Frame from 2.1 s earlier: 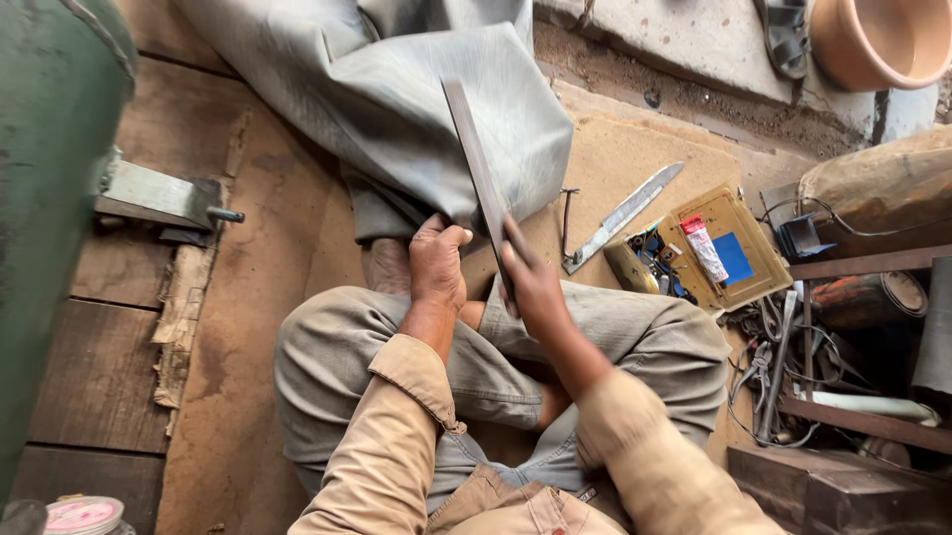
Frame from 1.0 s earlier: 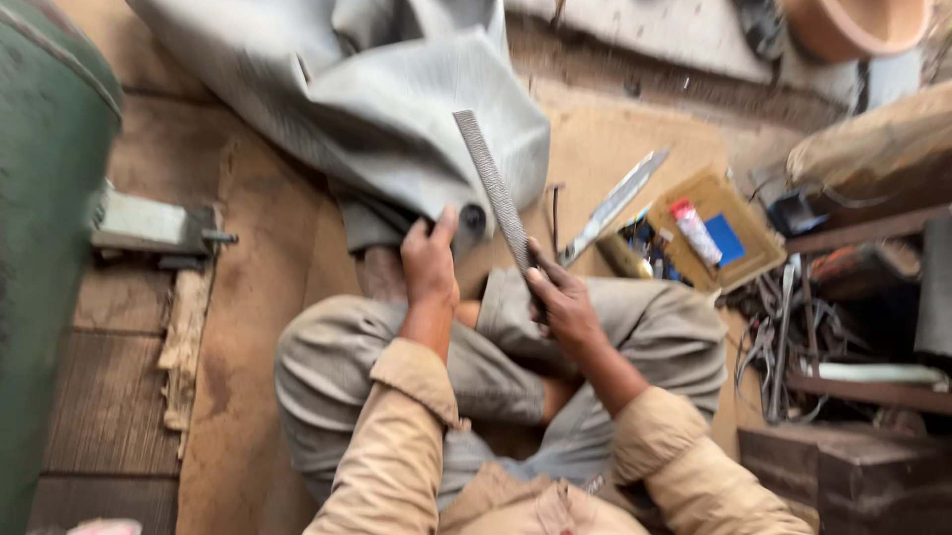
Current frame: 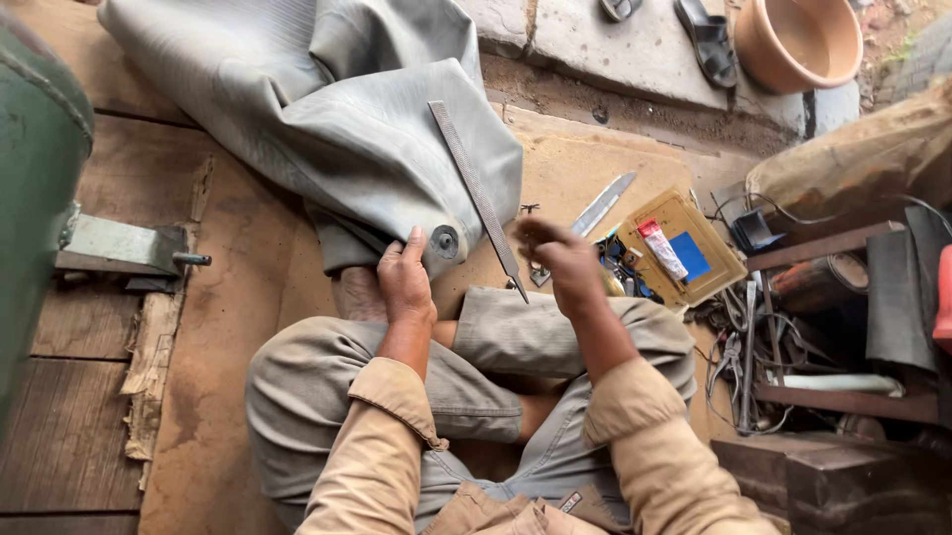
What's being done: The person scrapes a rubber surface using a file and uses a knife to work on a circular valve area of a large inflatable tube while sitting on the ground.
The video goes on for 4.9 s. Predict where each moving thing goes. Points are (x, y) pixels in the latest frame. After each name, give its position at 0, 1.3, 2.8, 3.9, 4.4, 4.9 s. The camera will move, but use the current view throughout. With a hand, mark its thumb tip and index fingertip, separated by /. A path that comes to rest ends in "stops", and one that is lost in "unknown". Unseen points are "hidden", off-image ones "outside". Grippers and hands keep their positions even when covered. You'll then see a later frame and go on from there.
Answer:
large gray rubber inner tube: (342, 111) (348, 101) (336, 91) (348, 106) (348, 103) (355, 88)
right hand: (533, 243)/(518, 213) (736, 217)/(781, 152) unknown

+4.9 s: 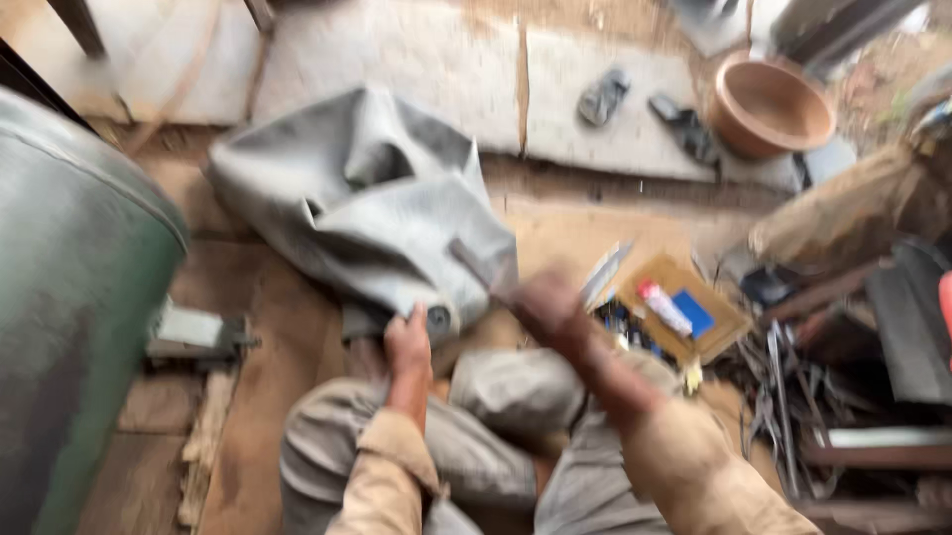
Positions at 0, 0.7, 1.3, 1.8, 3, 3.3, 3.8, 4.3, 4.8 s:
long flat metal file: (491, 278) (501, 293) (523, 258) (505, 284) (486, 379) (445, 253) (436, 283) (483, 359) (488, 370)
large gray rubber inner tube: (375, 201) (387, 231) (390, 238) (395, 237) (393, 234) (392, 233) (388, 235) (398, 240) (394, 239)
left hand: (419, 288)/(424, 298) (410, 316)/(421, 319) (408, 320)/(419, 317) (415, 314)/(429, 319) (416, 303)/(435, 326) stops
right hand: (505, 316)/(509, 303) (516, 337)/(529, 310) (523, 310)/(533, 301) (512, 318)/(512, 297) (519, 442)/(518, 406) (472, 333)/(477, 307) (469, 353)/(473, 324) (509, 417)/(510, 386) (521, 421)/(518, 393)

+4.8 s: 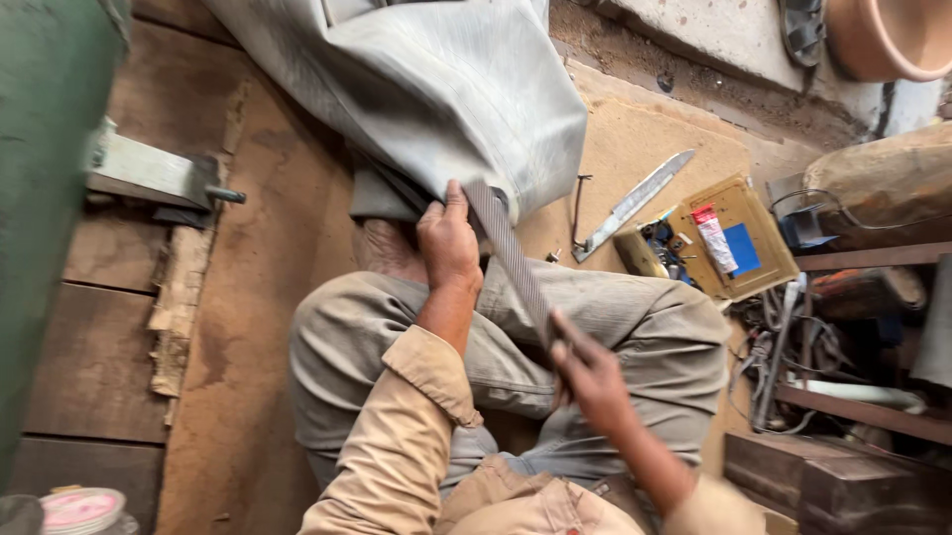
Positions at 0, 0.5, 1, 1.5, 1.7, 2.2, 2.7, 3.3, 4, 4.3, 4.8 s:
long flat metal file: (518, 272) (499, 165) (490, 126) (487, 170) (507, 151) (487, 167) (521, 239) (520, 253) (501, 137) stops
large gray rubber inner tube: (431, 82) (424, 71) (424, 81) (426, 89) (423, 79) (421, 88) (425, 82) (425, 86) (427, 98) (431, 105) (423, 87)
left hand: (449, 183)/(469, 209) (445, 181)/(465, 205) (449, 180)/(466, 208) (451, 179)/(467, 212) (454, 180)/(466, 206) (458, 181)/(466, 198) (470, 185)/(474, 187) (462, 193)/(469, 200) (445, 208)/(457, 204) (443, 209)/(457, 204) (447, 190)/(463, 192)
right hand: (552, 337)/(548, 303) (534, 262)/(539, 227) (516, 222)/(521, 189) (512, 260)/(515, 226) (526, 236)/(530, 205) (506, 251)/(511, 220) (543, 313)/(543, 278) (548, 327)/(548, 292) (531, 215)/(531, 189) (531, 218)/(532, 190) (527, 207)/(531, 181)

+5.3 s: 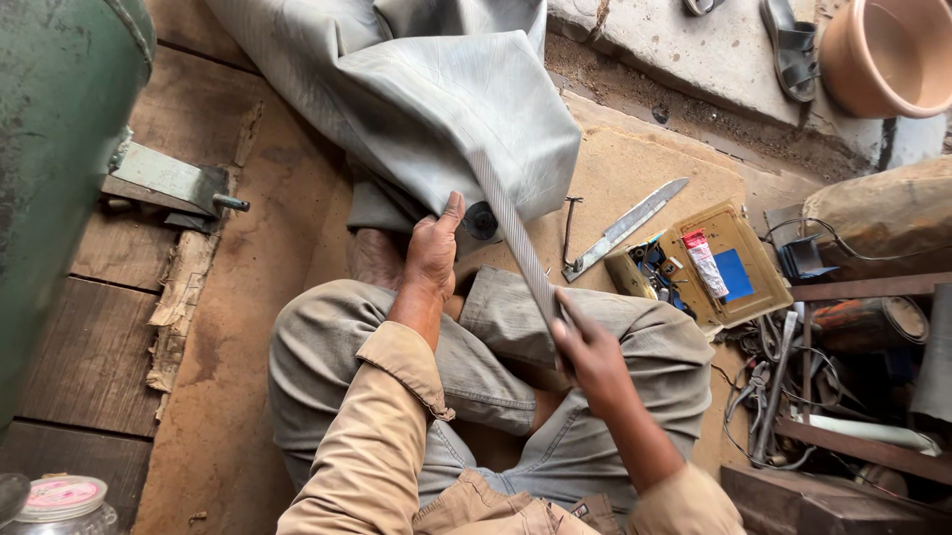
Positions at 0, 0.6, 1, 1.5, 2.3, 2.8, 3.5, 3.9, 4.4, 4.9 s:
long flat metal file: (515, 241) (504, 154) (568, 211) (568, 181) (466, 139) (513, 218) (491, 172) (518, 267) (488, 207) (462, 135)
large gray rubber inner tube: (424, 92) (395, 47) (394, 43) (390, 41) (424, 102) (428, 106) (426, 99) stops
left hand: (455, 193)/(469, 205) (455, 186)/(463, 191) (454, 185)/(454, 191) (455, 184)/(458, 199) stops
right hand: (554, 326)/(556, 292) (511, 223)/(508, 228) (591, 238)/(572, 234) (572, 238)/(536, 237) (496, 232)/(502, 198) (526, 297)/(530, 265) (518, 261)/(523, 228) (536, 331)/(538, 298) (512, 285)/(514, 251) (492, 234)/(502, 200)

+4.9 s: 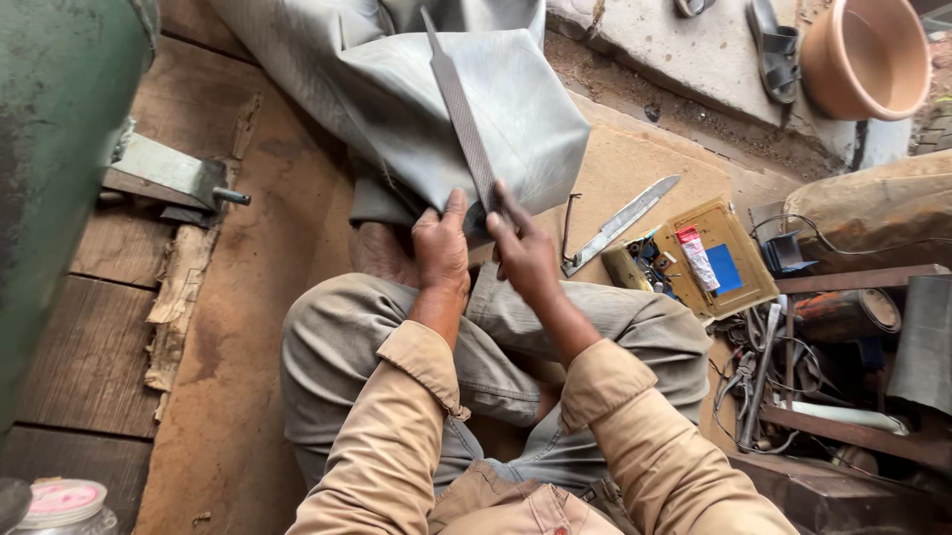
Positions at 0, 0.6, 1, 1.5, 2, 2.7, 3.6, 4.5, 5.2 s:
long flat metal file: (466, 129) (473, 120) (520, 213) (525, 237) (486, 196) (723, 100) (487, 237) (491, 218) (499, 216)
large gray rubber inner tube: (428, 92) (429, 88) (431, 93) (429, 98) (389, 141) (409, 47) (406, 56) (434, 135) (431, 131)
left hand: (455, 190)/(465, 196) (455, 190)/(465, 193) (457, 191)/(468, 200) (460, 193)/(469, 201) (454, 195)/(463, 199) (452, 187)/(455, 192) (427, 210)/(430, 210) (436, 217)/(455, 220) (423, 223)/(436, 219)
right hand: (495, 229)/(504, 194) (499, 223)/(510, 186) (532, 289)/(540, 252) (540, 307)/(548, 272) (512, 281)/(520, 244) (692, 193)/(650, 163) (491, 270)/(475, 284) (511, 279)/(507, 283) (515, 276)/(509, 278)

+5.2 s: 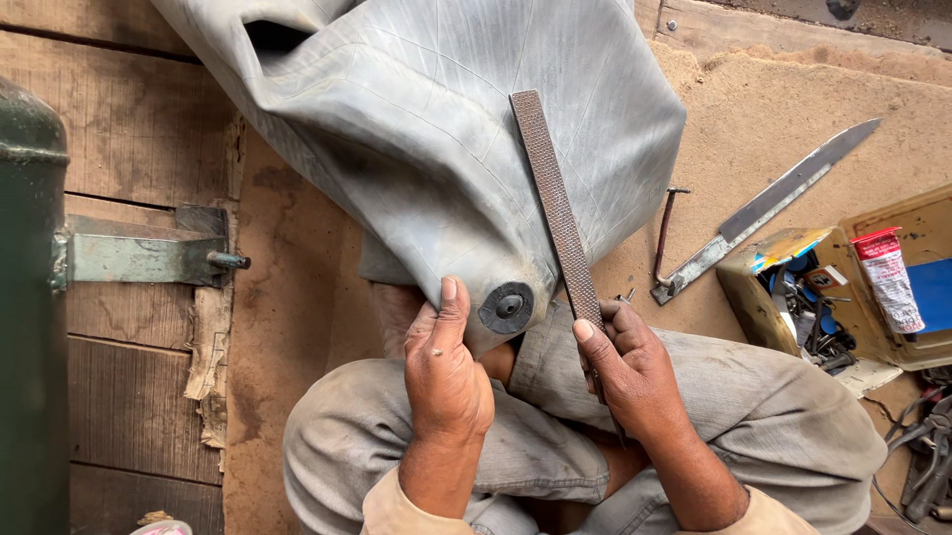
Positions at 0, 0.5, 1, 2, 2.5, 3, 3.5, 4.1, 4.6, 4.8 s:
long flat metal file: (562, 230) (559, 225) (589, 195) (556, 186) (521, 186) (538, 268) (553, 298) (539, 277) (499, 149) (554, 271)
large gray rubber inner tube: (446, 141) (444, 139) (439, 94) (424, 69) (396, 16) (381, 13) (382, 8) (386, 22) outside outside
left hand: (443, 285)/(467, 263) (443, 284)/(469, 262) (466, 239)/(483, 229) (513, 224)/(516, 219) (510, 219)/(512, 219) (499, 223)/(502, 221) (494, 225)/(503, 222) (481, 219)/(498, 223) (469, 207)/(496, 213) (480, 211)/(505, 211)
right hand: (581, 325)/(577, 315) (573, 320)/(569, 310) (588, 277)/(596, 239) (578, 280)/(596, 223) (546, 261)/(557, 207) (573, 358)/(581, 308) (588, 381)/(591, 327) (592, 365)/(595, 315) (539, 235)/(548, 187) (592, 354)/(600, 308)

